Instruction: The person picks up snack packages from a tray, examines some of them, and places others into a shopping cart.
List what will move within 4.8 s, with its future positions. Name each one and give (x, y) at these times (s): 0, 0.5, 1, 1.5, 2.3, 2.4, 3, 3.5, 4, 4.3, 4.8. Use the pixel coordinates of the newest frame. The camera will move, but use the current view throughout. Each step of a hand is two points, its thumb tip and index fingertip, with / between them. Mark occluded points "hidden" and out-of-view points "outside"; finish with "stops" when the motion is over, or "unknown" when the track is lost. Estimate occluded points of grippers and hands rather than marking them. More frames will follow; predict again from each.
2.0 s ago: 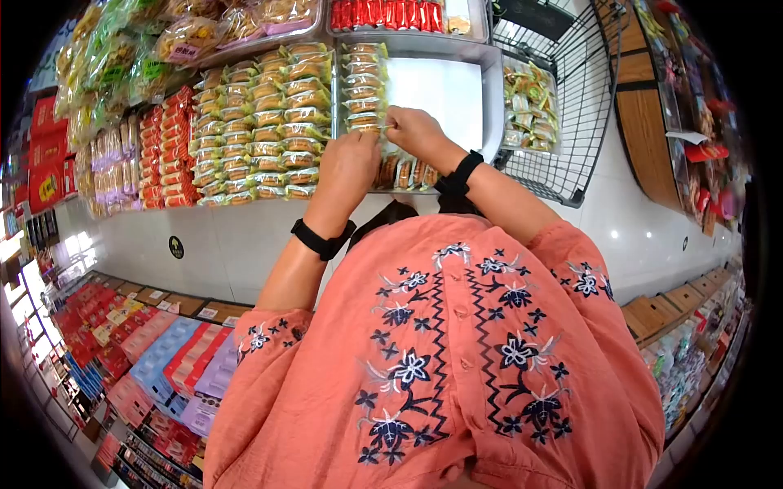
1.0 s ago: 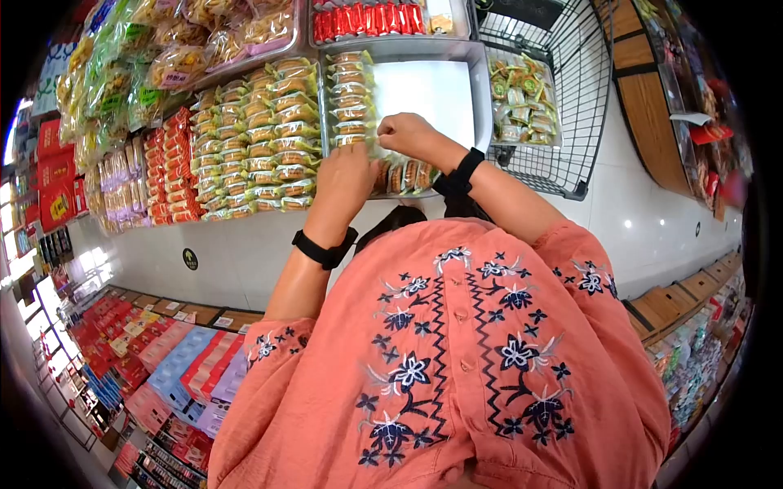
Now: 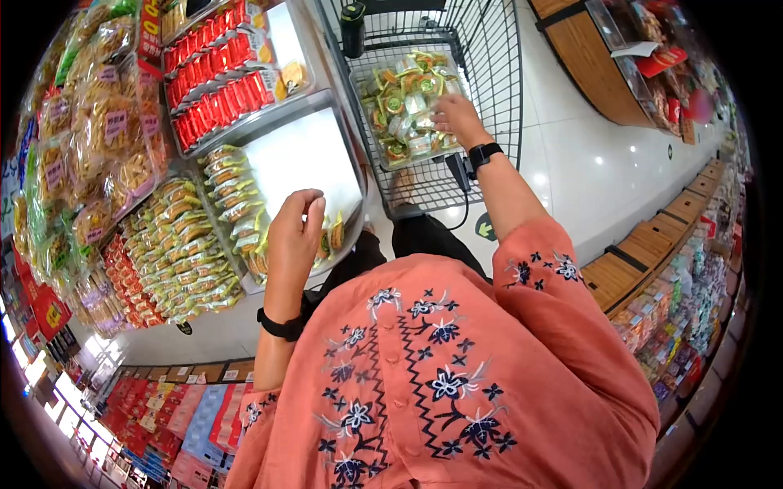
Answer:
round cake in green-edged clear wrapper: hidden hidden hidden hidden hidden hidden (238, 262) (234, 251) (234, 242) stops
round cake in green-edged clear wrapper: hidden hidden (433, 88) (401, 111) (251, 238) (252, 244) (270, 228) (270, 239) (247, 251) (243, 252) (240, 265)
left hand: (321, 201)/(317, 198) (352, 184)/(349, 184) (358, 180)/(353, 180) (340, 148)/(349, 143) (243, 231)/(255, 215) (244, 237)/(257, 218) (244, 273)/(243, 272) (240, 263)/(239, 257) (235, 256)/(237, 245) (234, 257)/(236, 242) (222, 272)/(218, 253)
right hand: (436, 102)/(435, 100) (439, 85)/(442, 79) (438, 88)/(441, 96) (436, 108)/(431, 109) (281, 212)/(285, 208) (273, 229)/(279, 217) (287, 221)/(283, 204) (292, 228)/(281, 215) (267, 241)/(260, 230) (264, 247)/(259, 236) (265, 232)/(266, 221)

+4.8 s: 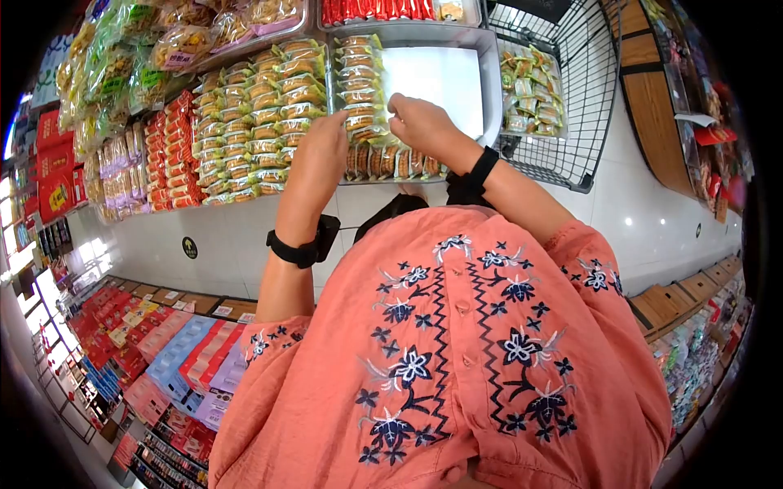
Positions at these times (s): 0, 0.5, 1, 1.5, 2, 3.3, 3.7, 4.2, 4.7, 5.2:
round cake in green-edged clear wrapper: (367, 133) (362, 124) (366, 121) (379, 120) (411, 93) stops
round cake in green-edged clear wrapper: hidden hidden hidden hidden hidden hidden (530, 53) (555, 48) (519, 50) (486, 45)
left hand: (345, 131)/(345, 114) (366, 147)/(363, 126) (357, 144)/(355, 123) (369, 142)/(368, 120) (457, 105)/(449, 91) (513, 93)/(501, 90) (517, 93)/(506, 91) (550, 58)/(534, 52) (535, 44)/(523, 39) (476, 57)/(467, 60)
right hand: (393, 121)/(395, 113) (385, 127)/(389, 115) (387, 121)/(389, 113) (386, 122)/(381, 118) (496, 64)/(490, 71) (531, 63)/(524, 50) (540, 55)/(538, 49) (579, 59)/(577, 57) (559, 55)/(548, 56) (498, 42)/(486, 40)

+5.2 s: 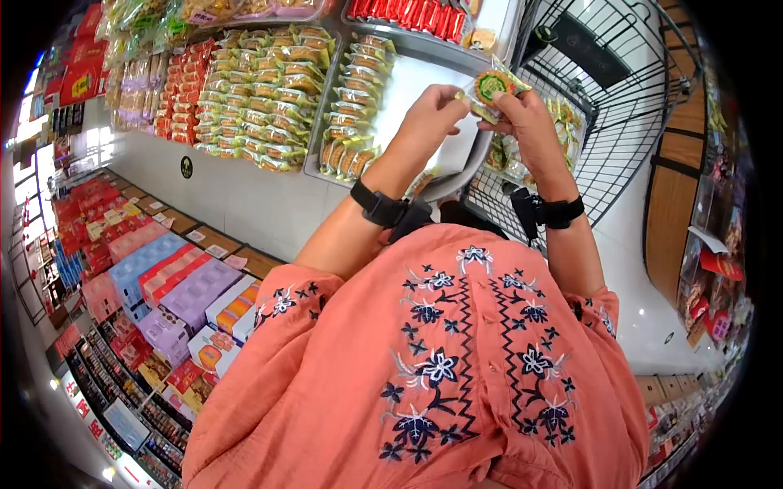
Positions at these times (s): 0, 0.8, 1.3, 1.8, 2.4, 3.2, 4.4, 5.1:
round cake in green-edged clear wrapper: (493, 88) (407, 53) (407, 52) (411, 52) stops
round cake in green-edged clear wrapper: hidden hidden hidden hidden hidden (571, 162) (586, 148) (446, 109)
left hand: (467, 99)/(464, 97) (412, 76)/(411, 72) (416, 60)/(423, 62) (417, 63)/(417, 61) (423, 87)/(421, 82) (505, 130)/(504, 135) (548, 127)/(541, 124) (448, 108)/(442, 103)
right hand: (497, 91)/(491, 83) (421, 66)/(421, 53) (427, 64)/(428, 47) (433, 71)/(439, 50) (472, 81)/(467, 73) (573, 162)/(575, 163) (608, 154)/(585, 140) (483, 118)/(477, 109)

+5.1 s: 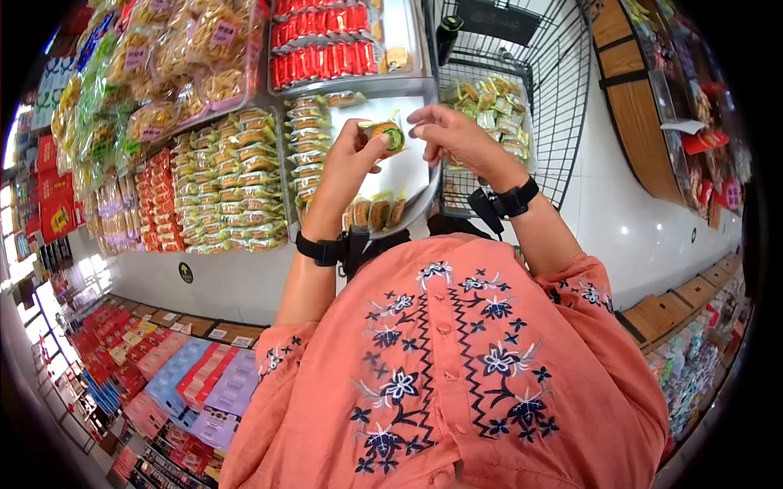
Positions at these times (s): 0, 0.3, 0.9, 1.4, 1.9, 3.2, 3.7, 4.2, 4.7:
round cake in green-edged clear wrapper: (387, 137) (375, 135) (349, 113) (341, 110) stops
round cake in green-edged clear wrapper: hidden hidden hidden hidden hidden hidden (482, 94) (491, 102) (519, 111)
left hand: (386, 136)/(380, 133) (368, 146)/(366, 128) (336, 124)/(329, 107) (355, 143)/(342, 128) (352, 118)/(343, 112) (431, 132)/(432, 143) (459, 132)/(457, 145) (466, 138)/(464, 148) (451, 154)/(448, 156)
right hand: (419, 131)/(413, 125) (383, 145)/(376, 130) (361, 120)/(359, 104) (353, 115)/(358, 104) (352, 114)/(363, 94) (501, 101)/(497, 102) (487, 102)/(483, 85) (495, 105)/(491, 98) (536, 130)/(527, 112)

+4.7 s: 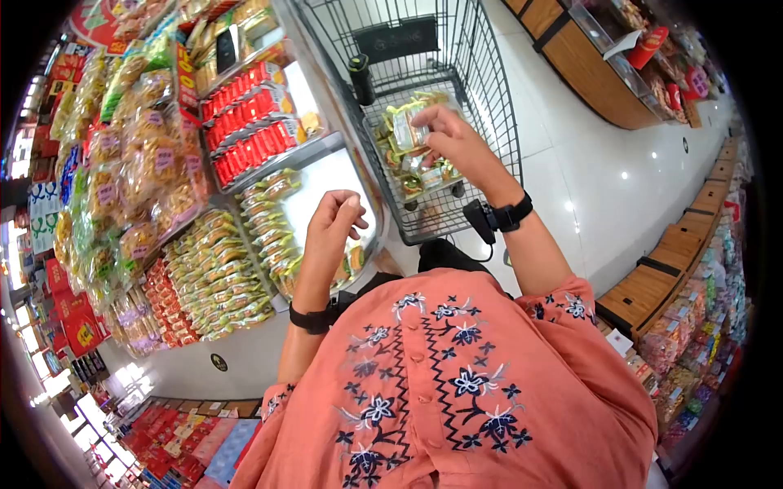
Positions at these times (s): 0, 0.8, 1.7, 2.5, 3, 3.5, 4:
round cake in green-edged clear wrapper: (405, 128) (292, 272) (273, 261) (295, 253) (290, 208) (291, 195) (289, 195)
left hand: (354, 199)/(359, 200) (258, 275)/(270, 261) (247, 275)/(254, 270) (279, 261)/(286, 247) (258, 262)/(257, 248) (258, 279)/(257, 266) (265, 276)/(266, 264)
right hand: (428, 138)/(414, 126) (305, 302)/(294, 271) (284, 265)/(284, 247) (293, 260)/(295, 250) (297, 212)/(293, 199) (299, 198)/(295, 186) (299, 200)/(301, 186)

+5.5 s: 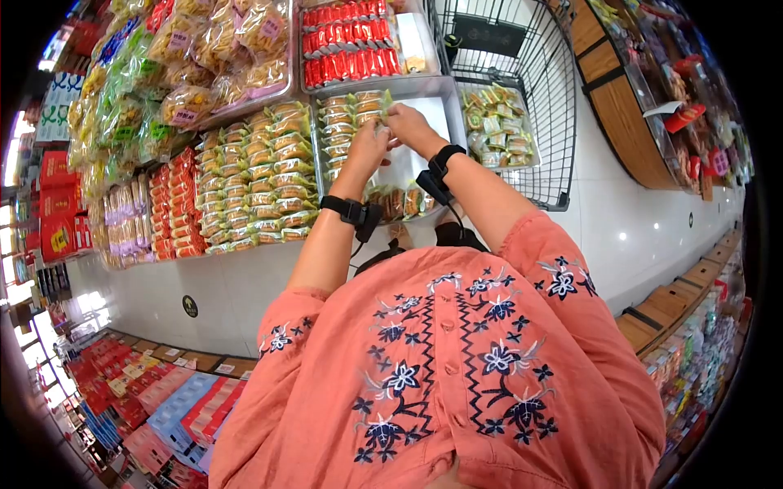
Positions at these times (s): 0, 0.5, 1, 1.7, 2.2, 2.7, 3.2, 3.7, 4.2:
round cake in green-edged clear wrapper: hidden hidden hidden hidden (519, 162) (532, 146) (477, 114) (404, 135) (400, 143)
left hand: (386, 131)/(380, 120) (390, 131)/(381, 124) (392, 131)/(384, 127) (416, 132)/(417, 133) (452, 126)/(447, 131) (467, 130)/(461, 132) (468, 151)/(455, 111) (402, 143)/(398, 135) (391, 144)/(394, 143)
right hand: (387, 118)/(385, 115) (393, 122)/(390, 115) (402, 126)/(402, 120) (528, 127)/(522, 127) (526, 152)/(523, 154) (543, 140)/(534, 143) (501, 111)/(488, 117) (440, 118)/(437, 135) (421, 134)/(417, 135)

